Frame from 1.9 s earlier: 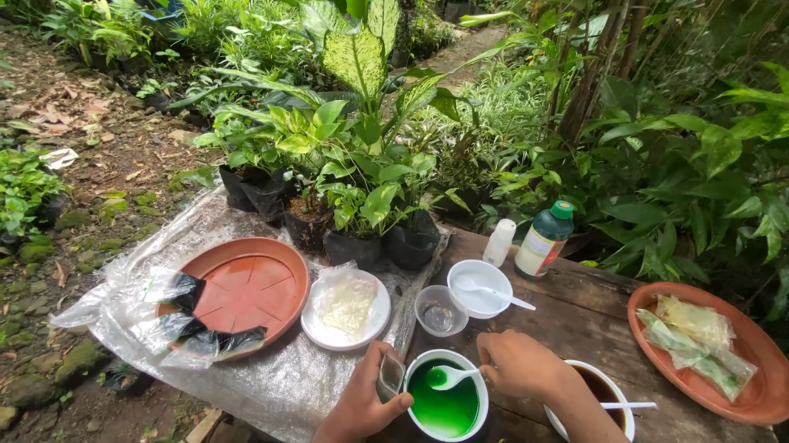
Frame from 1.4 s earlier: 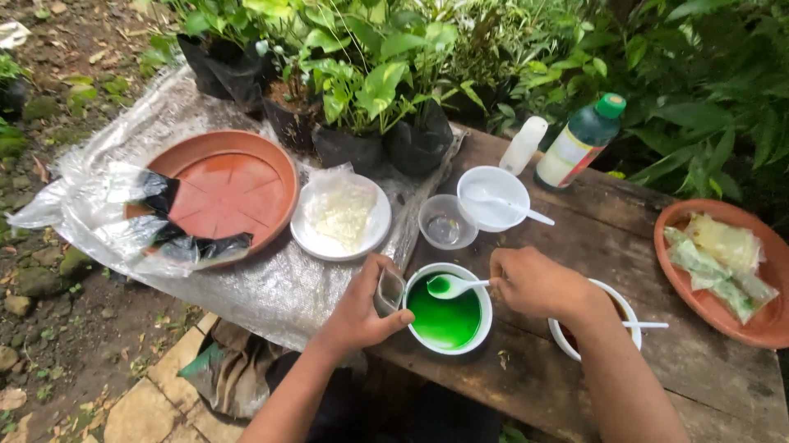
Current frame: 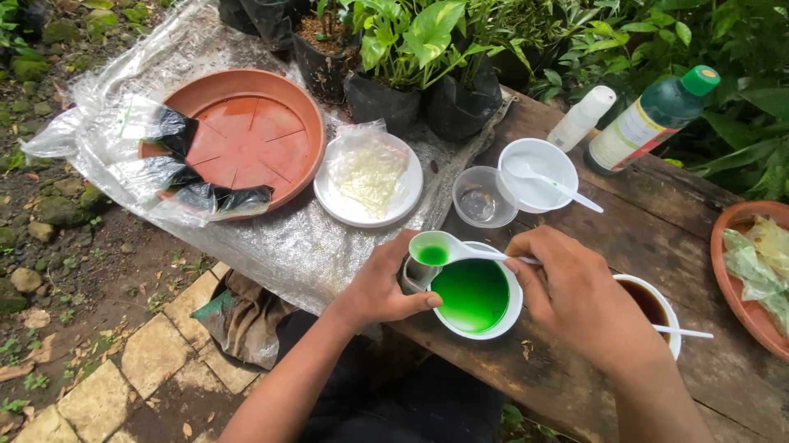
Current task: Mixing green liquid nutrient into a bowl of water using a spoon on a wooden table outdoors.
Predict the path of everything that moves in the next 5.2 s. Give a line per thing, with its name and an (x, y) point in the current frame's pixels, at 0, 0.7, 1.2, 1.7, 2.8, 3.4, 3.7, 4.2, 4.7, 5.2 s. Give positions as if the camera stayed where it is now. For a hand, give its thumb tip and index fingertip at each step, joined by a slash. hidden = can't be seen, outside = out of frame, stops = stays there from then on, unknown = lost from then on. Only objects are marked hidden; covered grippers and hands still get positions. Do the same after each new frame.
white plastic spoon: (469, 252) (460, 264) (512, 258) (501, 286) (498, 278) (495, 258) (492, 250) (465, 258) (459, 263) (480, 265)
left hand: (443, 300)/(439, 245) (440, 300)/(430, 251) (441, 297)/(429, 252) (443, 297)/(431, 259) (444, 299)/(430, 252) (440, 298)/(429, 259) (441, 299)/(431, 258) (441, 300)/(435, 260) stops
right hand: (513, 264)/(514, 262) (506, 274)/(508, 275) (560, 264)/(558, 270) (538, 280)/(539, 292) (536, 272)/(533, 278) (535, 261)/(536, 270) (531, 256)/(529, 258) (506, 267)/(506, 263) (504, 275)/(506, 271) (520, 275)/(520, 267)

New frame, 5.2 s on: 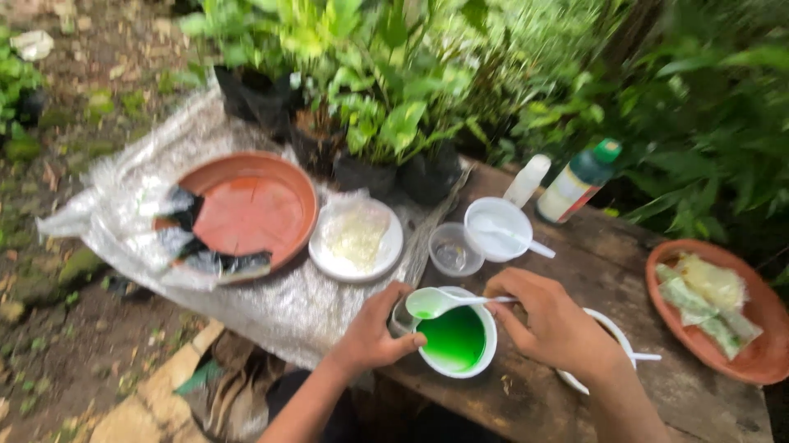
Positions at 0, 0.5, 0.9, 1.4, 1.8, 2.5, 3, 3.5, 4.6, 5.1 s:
white plastic spoon: (456, 302) (494, 324) (491, 335) (476, 340) (476, 338) (477, 337) (478, 330) (452, 336) (472, 339) (471, 338)
right hand: (489, 307)/(489, 300) (514, 344)/(509, 336) (517, 357)/(516, 351) (503, 357)/(500, 348) (500, 356)/(498, 346) (502, 357)/(499, 346) (505, 354)/(505, 343) (476, 367)/(476, 354) (500, 357)/(497, 347) (496, 356)/(493, 348)

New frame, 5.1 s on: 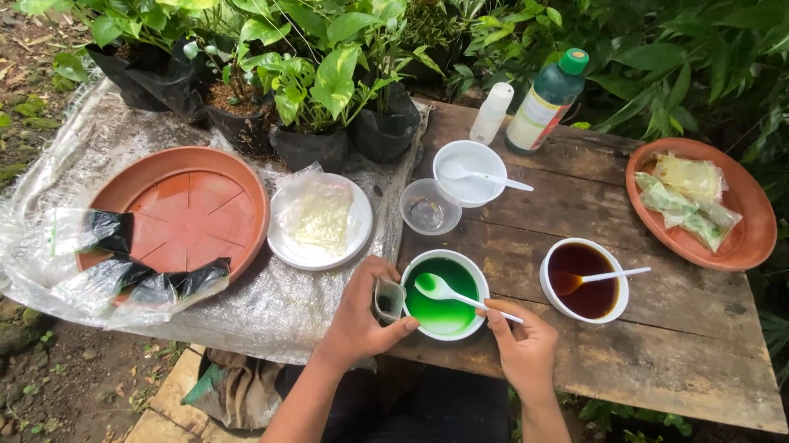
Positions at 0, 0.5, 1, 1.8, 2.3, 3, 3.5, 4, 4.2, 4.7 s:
white plastic spoon: (461, 298) (464, 295) (466, 292) (470, 291) (470, 289) (470, 290) (471, 290) (477, 297) (466, 304) (438, 319)
left hand: (417, 317)/(395, 284) (417, 318)/(395, 281) (418, 318)/(395, 282) (413, 314)/(392, 282) (402, 311)/(385, 282) (409, 312)/(398, 285) (413, 312)/(399, 285) (419, 316)/(399, 286) stops
right hand: (490, 311)/(485, 302) (490, 309)/(487, 300) (494, 307)/(487, 297) (502, 306)/(495, 294) (503, 305)/(495, 293) (505, 305)/(496, 295) (506, 305)/(493, 294) (519, 320)/(510, 306) (514, 331)/(502, 320) (479, 350)/(467, 338)

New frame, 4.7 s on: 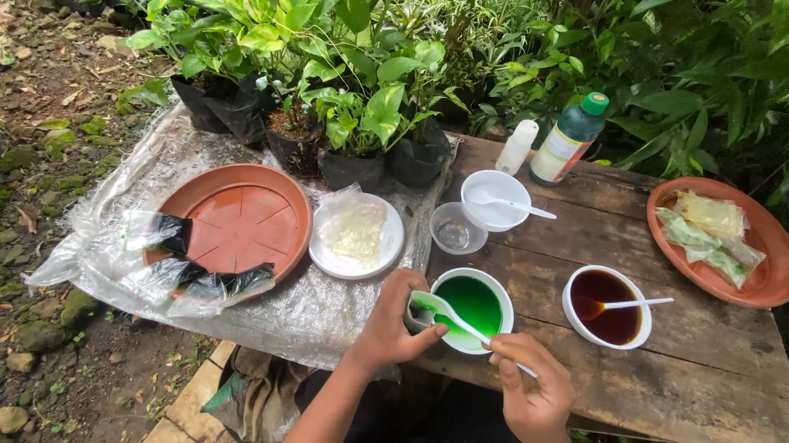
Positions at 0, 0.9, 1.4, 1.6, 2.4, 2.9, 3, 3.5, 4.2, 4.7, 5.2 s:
white plastic spoon: (465, 326) (504, 310) (496, 316) (495, 316) (492, 311) (496, 313) (497, 314) (482, 316) (466, 327) (504, 310) (499, 311)
small clear plastic bag: (419, 315) (422, 308) (423, 308) (423, 306) (423, 308) (424, 308) (424, 308) (421, 309) (422, 310) (424, 308) (369, 294)
left hand: (447, 324)/(427, 300) (447, 322)/(427, 297) (449, 322)/(430, 298) (449, 321)/(429, 296) (448, 323)/(429, 297) (449, 323)/(429, 296) (449, 322)/(429, 297) (449, 322)/(431, 292) (450, 324)/(431, 295) (449, 324)/(429, 296) (383, 300)/(377, 276)
right hand: (502, 357)/(491, 346) (544, 326)/(534, 320) (534, 326)/(523, 322) (531, 324)/(520, 320) (525, 323)/(515, 317) (532, 331)/(523, 322) (534, 333)/(525, 325) (522, 343)/(511, 333) (509, 357)/(492, 349) (540, 337)/(533, 327) (539, 325)/(529, 319)

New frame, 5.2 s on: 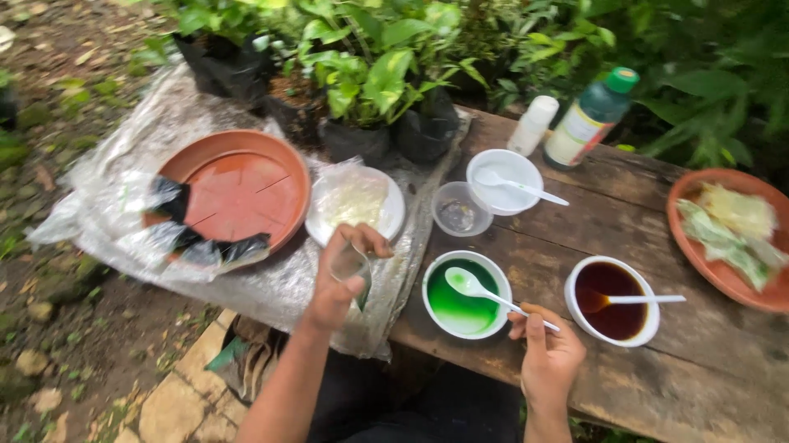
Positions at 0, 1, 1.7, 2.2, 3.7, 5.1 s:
white plastic spoon: (493, 297) (487, 296) (491, 300) (490, 299) (446, 317) (502, 302)
small clear plastic bag: (353, 271) (380, 275) (410, 285) (408, 283) (407, 290) (412, 283)
left hand: (366, 278)/(363, 252) (395, 287)/(384, 264) (433, 298)/(420, 269) (431, 299)/(417, 268) (436, 310)/(419, 278) (438, 302)/(419, 270)
right hand: (533, 313)/(524, 306) (528, 310)/(518, 303) (524, 313)/(512, 305) (524, 314)/(511, 307) (479, 362)/(468, 346) (539, 318)/(527, 312)

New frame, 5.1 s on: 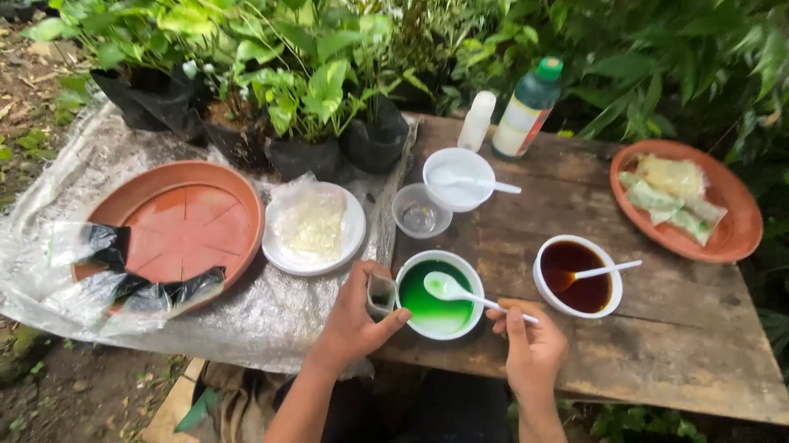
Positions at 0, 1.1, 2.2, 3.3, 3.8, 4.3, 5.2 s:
white plastic spoon: (475, 298) (466, 293) (469, 294) (427, 281) (490, 265) (463, 294) (459, 292)
small clear plastic bag: (381, 294) (386, 263) stops
left hand: (409, 309)/(387, 280) (410, 279)/(391, 251) (412, 283)/(388, 257) (418, 287)/(392, 250) (414, 283)/(389, 252) stops
right hand: (512, 307)/(500, 304) (498, 305)/(490, 298) (504, 306)/(495, 300) (462, 312)/(450, 306) (533, 290)/(524, 282) (501, 297)/(485, 297) (495, 297)/(480, 296)

